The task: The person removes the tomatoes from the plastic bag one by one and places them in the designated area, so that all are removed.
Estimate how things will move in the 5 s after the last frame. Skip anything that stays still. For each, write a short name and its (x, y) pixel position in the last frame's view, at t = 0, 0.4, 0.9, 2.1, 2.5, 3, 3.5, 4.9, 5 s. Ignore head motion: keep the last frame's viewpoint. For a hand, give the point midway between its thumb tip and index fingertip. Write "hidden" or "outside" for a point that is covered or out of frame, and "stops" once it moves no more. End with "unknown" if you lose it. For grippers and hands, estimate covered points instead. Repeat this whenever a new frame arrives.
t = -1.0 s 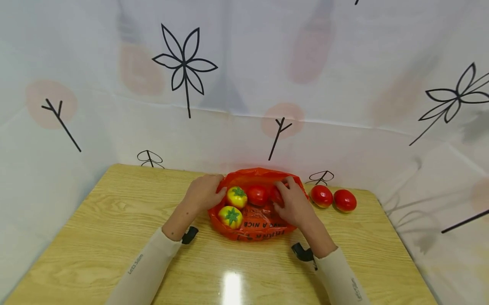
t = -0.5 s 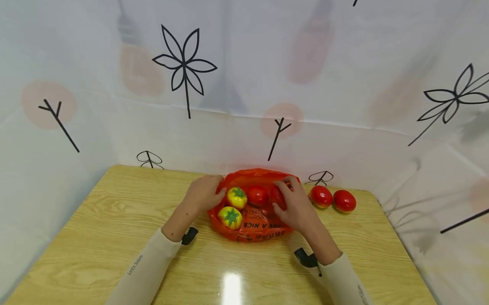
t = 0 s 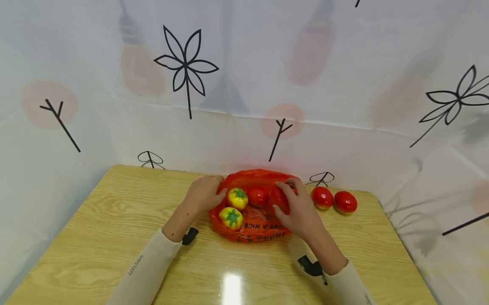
red tomato: (279, 198) (288, 200) (297, 203) (317, 212) (322, 212) (324, 213) (324, 213) (322, 217) (322, 217)
right hand: (282, 196) (288, 199) (297, 203) (319, 214) (324, 216) stops

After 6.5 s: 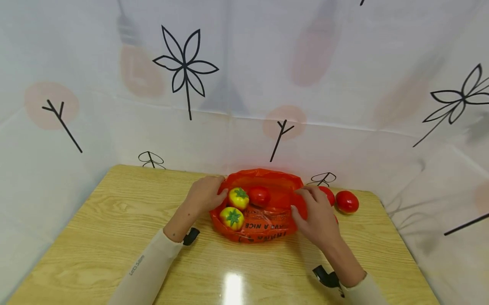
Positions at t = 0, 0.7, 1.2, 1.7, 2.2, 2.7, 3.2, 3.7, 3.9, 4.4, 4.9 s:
red tomato: (260, 197) (260, 197) (260, 197) (260, 197) (258, 196) (258, 198) (260, 198) (264, 197) (267, 198) (269, 200) (276, 204)
right hand: (301, 201) (282, 196) (272, 198) (265, 196) (262, 198) (264, 200) (266, 200) (271, 199) (272, 201) (274, 202) (282, 207)

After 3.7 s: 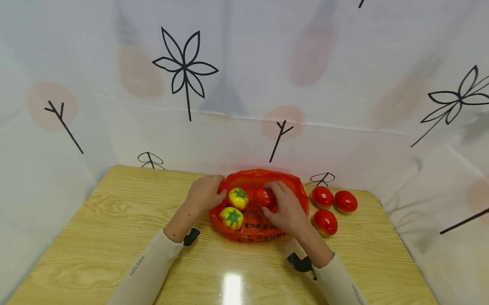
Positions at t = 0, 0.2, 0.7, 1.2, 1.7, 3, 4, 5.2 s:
red tomato: (264, 197) (266, 199) (268, 200) (276, 204) (286, 208) (317, 212) (338, 211) (351, 218)
right hand: (270, 199) (272, 201) (274, 202) (282, 207) (292, 211) (325, 215) (346, 211) (360, 219)

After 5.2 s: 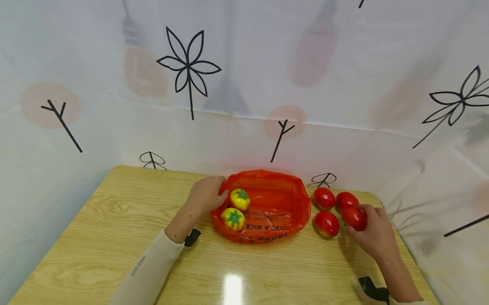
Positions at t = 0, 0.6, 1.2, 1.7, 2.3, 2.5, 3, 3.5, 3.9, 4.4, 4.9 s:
red tomato: (354, 218) (353, 224) (352, 225) (355, 229) stops
right hand: (363, 220) (362, 226) (361, 224) (352, 215) (323, 210) (316, 208) (298, 207) (281, 211) (270, 214) (258, 215) (245, 217)

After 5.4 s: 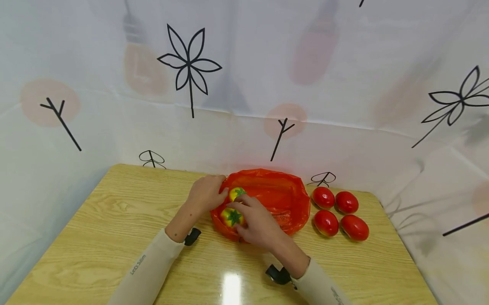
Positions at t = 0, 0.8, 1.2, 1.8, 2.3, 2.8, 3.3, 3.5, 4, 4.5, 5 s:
yellow-red tomato with green top: (232, 218) (232, 219) (233, 219) (239, 217) (247, 217) (261, 219) (273, 223) (278, 225) (292, 232) (305, 241) (313, 244)
right hand: (236, 219) (235, 224) (236, 223) (240, 220) (248, 219) (261, 222) (274, 226) (278, 227) (292, 234) (306, 242) (314, 245)

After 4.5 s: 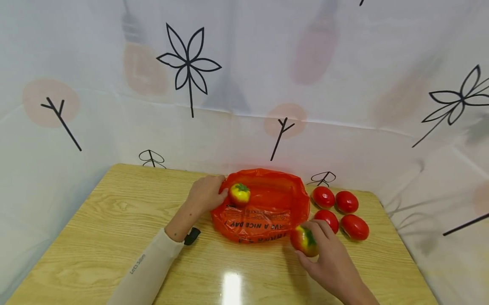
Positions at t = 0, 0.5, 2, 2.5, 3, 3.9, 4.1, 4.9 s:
yellow-red tomato with green top: (304, 241) (313, 244) (323, 250) (322, 251) (331, 254) stops
right hand: (305, 241) (314, 245) (326, 248) (323, 246) (317, 237) (296, 227) (291, 225) (276, 218)

